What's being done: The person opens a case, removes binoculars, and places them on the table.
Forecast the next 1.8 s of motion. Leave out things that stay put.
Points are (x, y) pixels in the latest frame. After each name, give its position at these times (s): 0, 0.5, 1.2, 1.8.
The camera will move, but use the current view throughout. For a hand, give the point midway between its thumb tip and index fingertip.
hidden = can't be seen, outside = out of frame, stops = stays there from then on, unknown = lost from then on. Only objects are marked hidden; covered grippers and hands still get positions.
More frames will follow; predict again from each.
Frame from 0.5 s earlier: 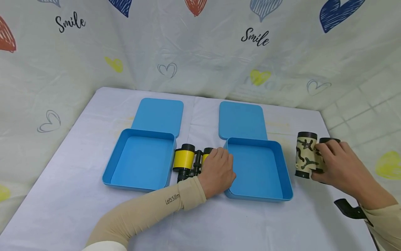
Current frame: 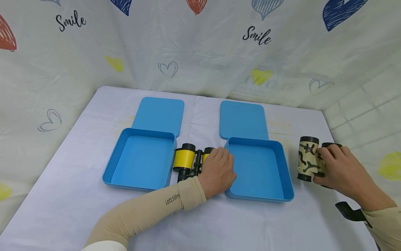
camouflage binoculars: (317, 161) (315, 165) (310, 168) (302, 172)
right hand: (325, 166) (320, 171) (316, 173) (307, 178)

